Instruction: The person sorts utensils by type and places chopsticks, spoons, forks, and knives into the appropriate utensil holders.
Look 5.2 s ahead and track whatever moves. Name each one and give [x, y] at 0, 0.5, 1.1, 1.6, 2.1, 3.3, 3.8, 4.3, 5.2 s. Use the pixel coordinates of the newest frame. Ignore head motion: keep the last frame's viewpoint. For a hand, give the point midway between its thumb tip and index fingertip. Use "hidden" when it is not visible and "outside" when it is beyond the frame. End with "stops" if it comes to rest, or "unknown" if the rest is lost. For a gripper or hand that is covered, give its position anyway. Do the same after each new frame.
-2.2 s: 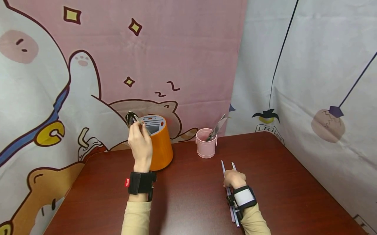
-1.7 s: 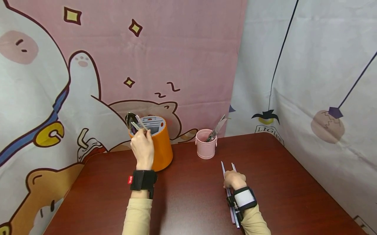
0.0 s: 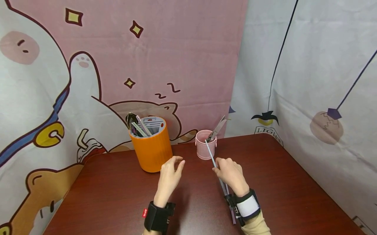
light blue chopstick: [216, 168] [201, 171] [195, 174] [190, 171] [177, 160] [144, 128] stops
lilac chopstick: [229, 194] [229, 194] [229, 194] [229, 194] [229, 194] [229, 194] [229, 194] [229, 194] [223, 181]
left hand: [183, 162] [192, 161] [191, 164] [186, 162] [172, 154] [142, 127] [145, 132] [147, 137] [175, 162]
right hand: [216, 172] [199, 173] [193, 176] [208, 178] [224, 184] [225, 188] [225, 188] [225, 189] [224, 180]

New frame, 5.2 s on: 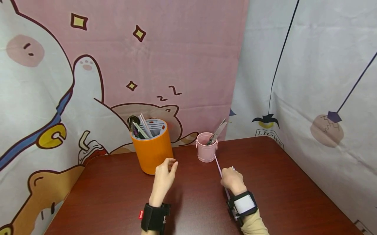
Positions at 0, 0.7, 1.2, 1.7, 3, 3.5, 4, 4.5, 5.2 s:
lilac chopstick: [224, 183] [208, 174] [202, 176] [196, 173] [143, 121] [145, 124] stops
left hand: [176, 164] [195, 169] [197, 169] [191, 166] [141, 121] [147, 128] [150, 132] [154, 142] [168, 156]
right hand: [225, 182] [207, 175] [201, 177] [215, 179] [238, 189] [238, 189] [238, 190] [237, 190] [235, 187]

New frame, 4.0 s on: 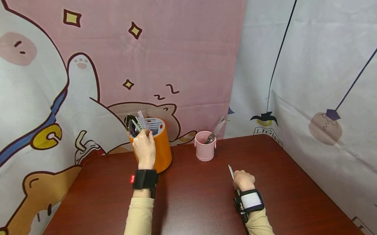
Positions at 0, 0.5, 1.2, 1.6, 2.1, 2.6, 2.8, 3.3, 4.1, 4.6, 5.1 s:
pale green chopstick: [237, 188] [237, 188] [236, 186] [234, 179] [226, 169] [217, 167] [213, 168] [206, 171] [201, 173] stops
left hand: [148, 131] [151, 141] [166, 156] [173, 158] [178, 160] [182, 161] [186, 162] [196, 164] stops
right hand: [237, 189] [236, 189] [234, 186] [233, 179] [226, 166] [215, 165] [211, 166] [204, 171] [199, 174] stops

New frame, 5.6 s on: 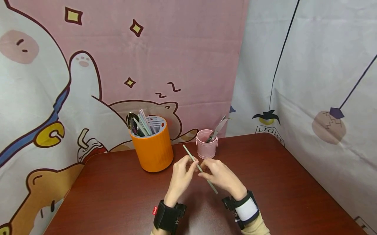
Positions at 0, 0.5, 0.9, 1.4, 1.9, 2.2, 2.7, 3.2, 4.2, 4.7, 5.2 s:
pale green chopstick: [200, 170] [190, 165] [181, 160] [174, 154] [145, 129] [144, 126] [144, 127] [143, 124] stops
lilac chopstick: [237, 188] [237, 188] [237, 188] [235, 187] [234, 188] [234, 188] [234, 188] [234, 188] [232, 187] [226, 178] [211, 173]
left hand: [197, 163] [187, 160] [178, 156] [172, 152] [144, 128] [144, 124] [144, 128] [150, 133] [171, 158] [181, 161] [193, 166]
right hand: [200, 174] [230, 173] [231, 185] [234, 188] [233, 188] [233, 188] [233, 188] [233, 188] [232, 186] [225, 177] [210, 172]

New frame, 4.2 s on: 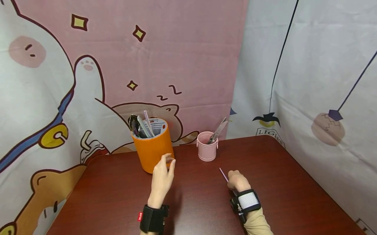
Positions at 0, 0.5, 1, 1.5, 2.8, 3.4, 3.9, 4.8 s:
lilac chopstick: [233, 189] [226, 179] [211, 173] [204, 175] [160, 149] [145, 140] [146, 135] hidden
left hand: [172, 159] [182, 162] [194, 167] [198, 168] [157, 147] [141, 140] [143, 134] unknown
right hand: [232, 187] [225, 178] [210, 173] [203, 176] [195, 174] [194, 172] [173, 147] unknown

